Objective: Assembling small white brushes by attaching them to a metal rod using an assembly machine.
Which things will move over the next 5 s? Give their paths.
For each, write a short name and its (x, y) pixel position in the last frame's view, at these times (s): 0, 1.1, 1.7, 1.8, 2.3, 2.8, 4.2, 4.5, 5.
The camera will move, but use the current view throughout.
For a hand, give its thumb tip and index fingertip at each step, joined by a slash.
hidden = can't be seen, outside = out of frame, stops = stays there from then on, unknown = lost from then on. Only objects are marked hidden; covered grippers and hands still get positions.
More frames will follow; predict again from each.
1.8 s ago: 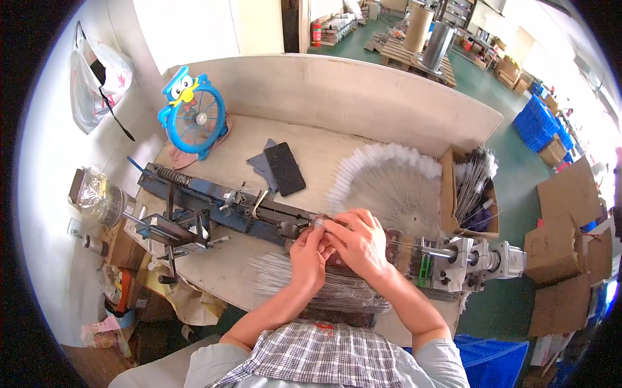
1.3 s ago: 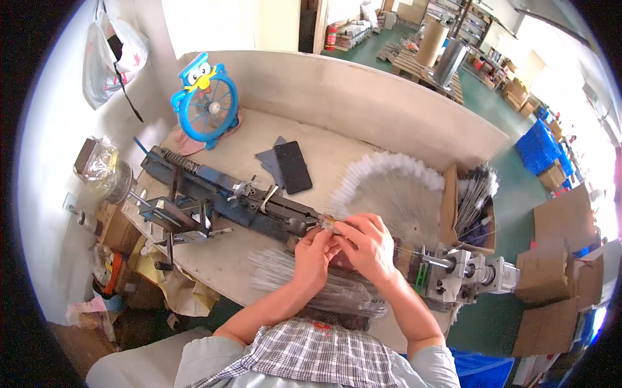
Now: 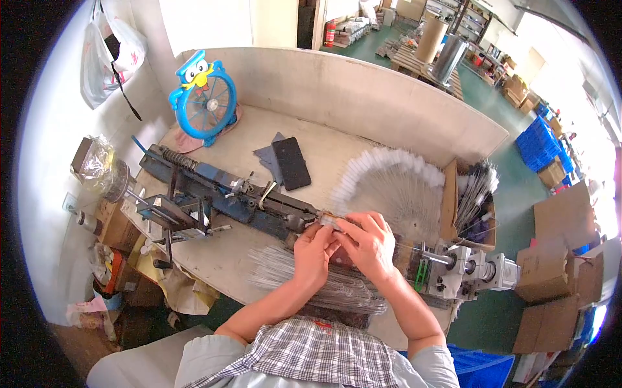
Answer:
white-handled clamp lever: hidden hidden (314, 250) (314, 250) (316, 253) (274, 226) stops
yellow bristle clip: (328, 215) (330, 231) stops
white wire-stem brush: (328, 222) (369, 226) (371, 232) (371, 232) (371, 232) (371, 232) hidden hidden hidden
white wire-stem brush: hidden hidden hidden hidden hidden hidden (387, 232) (371, 240) (344, 231)
left hand: (327, 227)/(329, 223) (311, 228)/(326, 226) (140, 245)/(149, 246) (144, 247)/(155, 246) (297, 245)/(302, 242) (268, 225)/(292, 243) (404, 231)/(411, 237) (396, 239)/(400, 246) (311, 245)/(318, 245)

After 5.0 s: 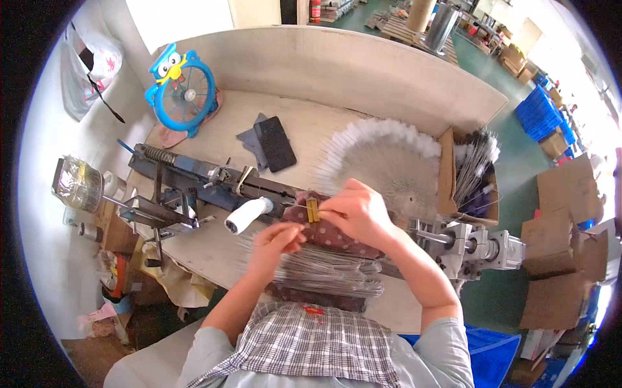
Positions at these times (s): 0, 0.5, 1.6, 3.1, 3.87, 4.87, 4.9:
white-handled clamp lever: (248, 214) (297, 228) stops
yellow bristle clip: (312, 210) (312, 210) (309, 221) (312, 199) (308, 200) (315, 197) (315, 196)
white wire-stem brush: (328, 212) hidden (349, 212) (314, 202) (310, 203) (315, 204) (315, 204)
left hand: (296, 228)/(305, 228) (308, 227)/(299, 241) (196, 225)/(205, 228) (309, 208)/(316, 212) (296, 204)/(310, 204) (307, 208)/(312, 203) (307, 209)/(312, 203)
right hand: (328, 217)/(329, 211) (306, 202)/(308, 200) (318, 226)/(317, 218) (323, 203)/(327, 198) (313, 213)/(318, 193) (325, 217)/(323, 203) (325, 217)/(323, 203)

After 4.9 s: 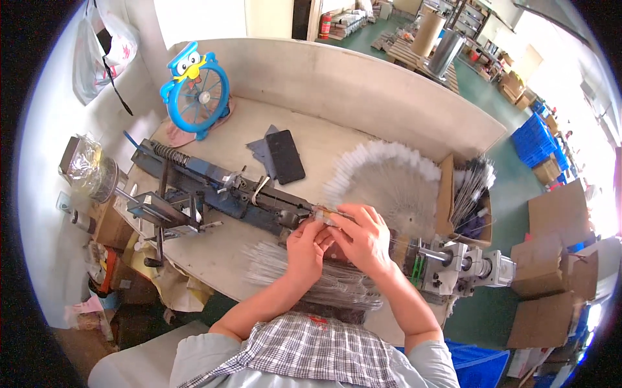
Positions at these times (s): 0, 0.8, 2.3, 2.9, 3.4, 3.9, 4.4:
white-handled clamp lever: (304, 244) (304, 244) (304, 244) (304, 244) (304, 244) (286, 231) (251, 216)
yellow bristle clip: (326, 210) (323, 212) (329, 223) stops
white wire-stem brush: (326, 217) (326, 218) (349, 222) (360, 227) stops
left hand: (317, 222)/(323, 217) (316, 220)/(322, 217) (296, 217)/(319, 217) (139, 243)/(148, 244) (230, 246)/(237, 243) (287, 214)/(307, 232) (380, 266)/(381, 263)
right hand: (335, 230)/(335, 217) (334, 230)/(334, 213) (356, 238)/(357, 231) (363, 272)/(364, 269) (378, 270)/(377, 266) (383, 279)/(381, 272) (450, 243)/(447, 229)

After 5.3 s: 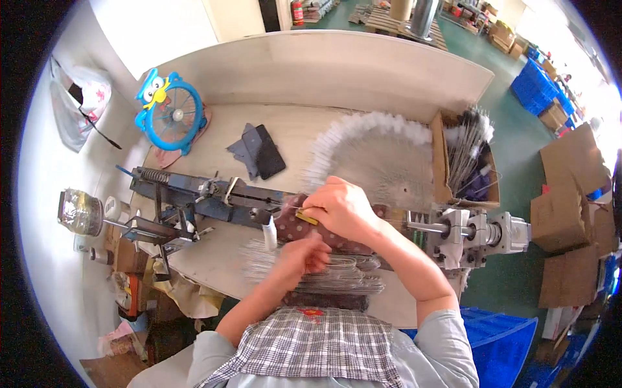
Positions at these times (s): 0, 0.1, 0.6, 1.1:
white-handled clamp lever: (270, 234) (274, 234) (293, 234) (275, 230)
folded metal wire: (299, 208) (369, 219) (292, 203) (352, 215)
left hand: (317, 240)/(323, 249) (274, 227)/(291, 241) (300, 233)/(293, 241) (295, 238)/(287, 231)
right hand: (309, 214)/(310, 209) (296, 212)/(298, 207) (294, 207)/(295, 203) (303, 220)/(302, 209)

